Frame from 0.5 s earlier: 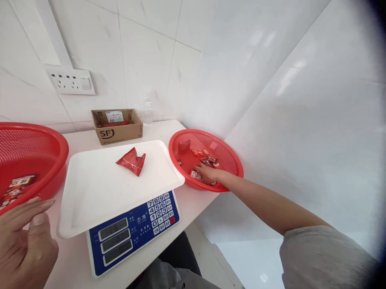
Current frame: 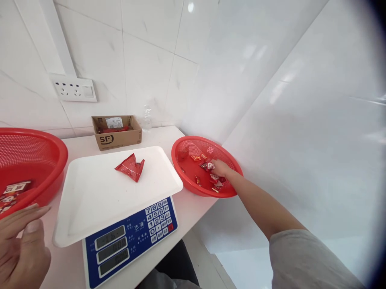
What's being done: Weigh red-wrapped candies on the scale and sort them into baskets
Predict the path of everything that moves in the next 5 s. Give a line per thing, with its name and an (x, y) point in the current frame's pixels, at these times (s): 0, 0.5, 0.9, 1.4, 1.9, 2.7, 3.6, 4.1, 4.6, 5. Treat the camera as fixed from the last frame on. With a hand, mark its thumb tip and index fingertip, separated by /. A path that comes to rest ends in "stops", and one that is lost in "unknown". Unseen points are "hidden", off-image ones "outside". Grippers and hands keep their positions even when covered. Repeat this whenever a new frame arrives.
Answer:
large plain red candy packet: (130, 167) (130, 167) (130, 167) (130, 167) (130, 167) (119, 179) (111, 176) stops
red candy with round white logo: hidden (184, 163) (130, 199) (130, 199) (130, 199) (130, 199) (135, 195) (130, 197) stops
red candy with white label: (208, 166) (187, 145) (150, 152) (137, 164) (137, 171) (137, 171) (143, 171) (140, 169) stops
small red candy: (182, 170) (182, 170) (182, 170) (182, 170) (182, 170) (182, 170) (182, 170) (182, 170) (168, 194) (130, 262)
right hand: (206, 166)/(207, 163) (180, 152)/(181, 147) (139, 161)/(145, 157) (127, 173)/(133, 168) (137, 172)/(133, 158) (162, 200)/(154, 187) (189, 183)/(182, 173) unknown

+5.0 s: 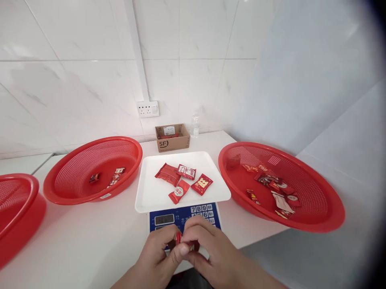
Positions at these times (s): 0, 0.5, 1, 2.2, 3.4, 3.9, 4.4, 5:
red candy with round white logo: (179, 191) (179, 191) (179, 191) (176, 186) (170, 186) (170, 187) (170, 189) (172, 184)
red candy with white label: (187, 172) (187, 172) (187, 172) (187, 172) (187, 172) (187, 172) (187, 172) (188, 159)
red candy with gold print: (202, 184) (202, 184) (202, 184) (195, 184) (191, 189) (189, 186) (188, 186) (186, 182)
small red candy: (179, 238) (180, 239) (185, 203) (178, 166) stops
left hand: (186, 245)/(183, 255) (182, 246)/(180, 261) (178, 212)/(176, 225) (176, 185)/(175, 173) (174, 192)/(173, 175) (171, 197)/(171, 182) (169, 197)/(172, 183) (169, 190)/(176, 179)
right hand: (187, 249)/(184, 251) (186, 242)/(187, 252) (195, 202)/(198, 215) (194, 188)/(188, 177) (195, 193)/(190, 181) (194, 190)/(188, 181) (192, 189)/(186, 180) (186, 176)/(186, 167)

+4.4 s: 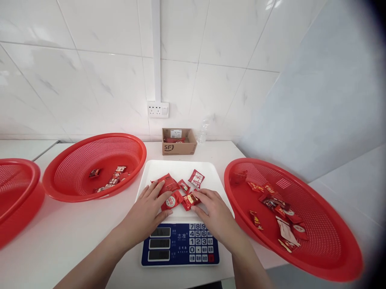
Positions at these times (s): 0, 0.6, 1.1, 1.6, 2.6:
red candy with white label: (197, 178) (194, 171) (191, 174) stops
left hand: (169, 209)/(174, 194) (170, 201)/(178, 190) (167, 204)/(173, 193) (154, 205)/(157, 207) (170, 188)/(172, 178)
right hand: (195, 204)/(189, 193) (189, 189)/(190, 177) (215, 197)/(212, 187) (237, 217)/(233, 208) (232, 216)/(230, 207)

